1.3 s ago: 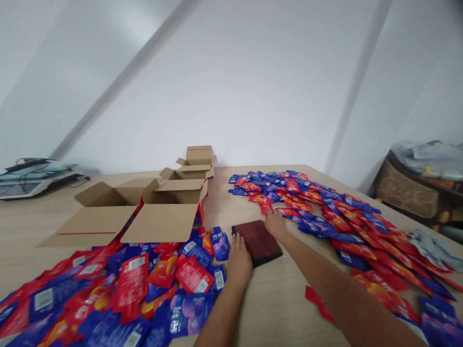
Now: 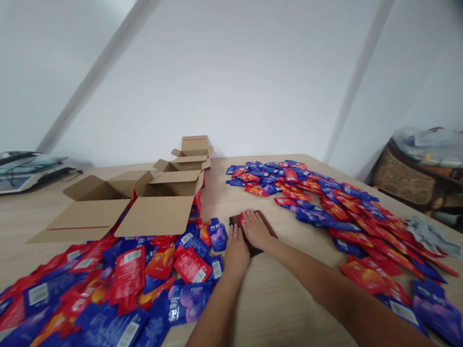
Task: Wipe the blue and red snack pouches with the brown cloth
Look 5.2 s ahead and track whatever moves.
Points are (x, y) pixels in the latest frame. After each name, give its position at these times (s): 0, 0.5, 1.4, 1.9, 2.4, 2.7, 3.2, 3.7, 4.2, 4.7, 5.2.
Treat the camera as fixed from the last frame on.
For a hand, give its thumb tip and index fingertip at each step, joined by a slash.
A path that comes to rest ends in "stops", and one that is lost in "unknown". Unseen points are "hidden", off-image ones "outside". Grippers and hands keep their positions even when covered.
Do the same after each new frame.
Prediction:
red snack pouch: (247, 224) (250, 231) (246, 216) (254, 235) (247, 228) (261, 220) (250, 230) (261, 224) (217, 231) (202, 243) (202, 243)
red snack pouch: (284, 201) (284, 201) (284, 201) (284, 201) (284, 201) (284, 201) (284, 201) (284, 201) (284, 201) (281, 200) (258, 227)
right hand: (245, 224)/(243, 214) (246, 237)/(246, 222) (243, 219)/(243, 209) (258, 247)/(251, 228) (243, 226)/(241, 217) (258, 221)/(256, 213) (249, 214)/(247, 203) (260, 221)/(261, 211) (239, 207)/(238, 195) (282, 201)/(278, 196) (269, 231)/(255, 227)

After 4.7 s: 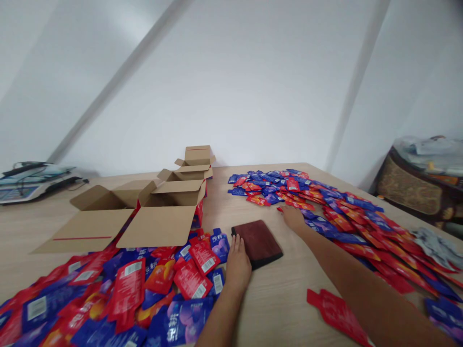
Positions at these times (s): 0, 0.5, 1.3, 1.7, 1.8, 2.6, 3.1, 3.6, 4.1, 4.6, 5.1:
red snack pouch: (283, 210) (260, 238) (250, 239) (262, 245) (265, 247) (250, 242) (260, 237) (256, 243) (257, 235) (258, 232) (202, 274)
right hand: (284, 211)/(280, 206) (272, 242)/(257, 238) (248, 246)/(246, 231) (266, 255)/(253, 235) (266, 241)/(256, 223) (250, 246)/(248, 233) (258, 239)/(258, 227) (261, 223)/(257, 213) (254, 231)/(256, 221) (254, 224)/(253, 211) (294, 218)/(291, 208)

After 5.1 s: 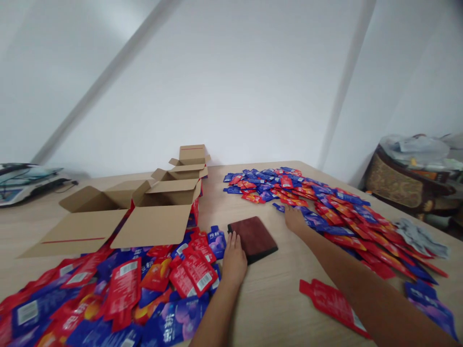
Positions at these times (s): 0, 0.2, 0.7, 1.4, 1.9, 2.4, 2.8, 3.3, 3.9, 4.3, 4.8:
blue snack pouch: (282, 208) (280, 203) (254, 243) (254, 245) (257, 253) (251, 231) (257, 247) (258, 231) (264, 239) (258, 229) (267, 236)
right hand: (289, 214)/(286, 205) (287, 209)/(283, 199) (256, 241)/(254, 227) (252, 257)/(251, 237) (263, 236)/(261, 221) (249, 227)/(248, 217) (254, 242)/(254, 230) (255, 232)/(254, 222) (260, 221)/(258, 210) (255, 229)/(254, 220) (260, 225)/(257, 211)

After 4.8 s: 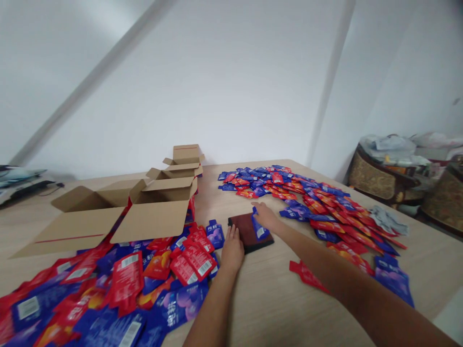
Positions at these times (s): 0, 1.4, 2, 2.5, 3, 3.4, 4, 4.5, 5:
blue snack pouch: (260, 225) (209, 253) stops
blue snack pouch: (299, 209) (249, 231) (245, 227) (260, 229) (243, 216) (245, 232) (236, 225) (256, 219) (248, 233)
right hand: (253, 216)/(250, 204) (247, 233)/(245, 222) (241, 231)/(243, 218) (257, 219)/(250, 209) (239, 222)/(240, 212) (245, 241)/(241, 227) (239, 222)/(237, 215) (259, 218)/(256, 210) (246, 216)/(246, 208)

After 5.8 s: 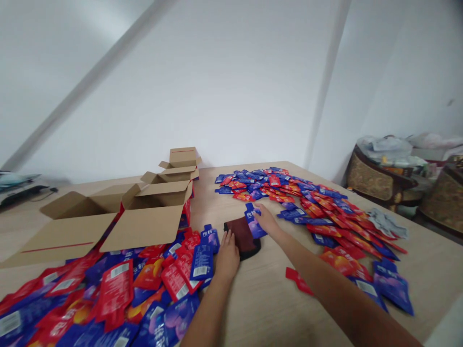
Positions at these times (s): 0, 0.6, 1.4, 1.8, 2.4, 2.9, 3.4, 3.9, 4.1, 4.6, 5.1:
blue snack pouch: (255, 222) (171, 277) stops
blue snack pouch: (290, 215) (284, 214) (242, 242) (239, 222) (250, 236) (241, 223) (241, 235) (257, 227) (245, 239) (246, 229) (245, 225)
right hand: (253, 215)/(251, 205) (286, 216)/(282, 213) (241, 243)/(241, 229) (236, 225)/(237, 216) (254, 233)/(245, 218) (237, 231)/(235, 221) (240, 239)/(237, 228) (258, 227)/(253, 216) (250, 218)/(244, 210) (245, 228)/(245, 218) (243, 219)/(243, 206)

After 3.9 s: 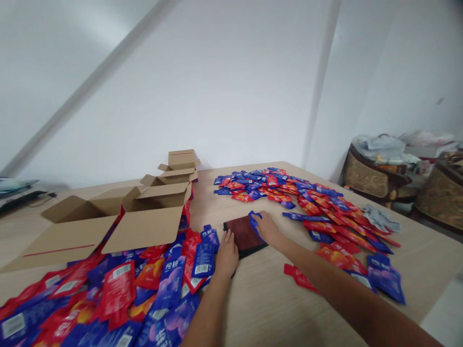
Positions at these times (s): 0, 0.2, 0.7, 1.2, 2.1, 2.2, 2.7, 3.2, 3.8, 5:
blue snack pouch: (255, 225) (243, 236) (245, 227) (244, 224) (200, 259) stops
blue snack pouch: (296, 217) (296, 217) (296, 217) (296, 217) (296, 217) (279, 207) (262, 209) (238, 214) (242, 219) (258, 227)
right hand: (256, 225)/(251, 215) (248, 217)/(242, 209) (243, 226)/(243, 217) (241, 217)/(241, 205) (281, 204)/(278, 202) (280, 210)/(279, 204) (266, 210)/(263, 206) (235, 232)/(235, 221) (243, 241)/(243, 230) (252, 228)/(250, 221)

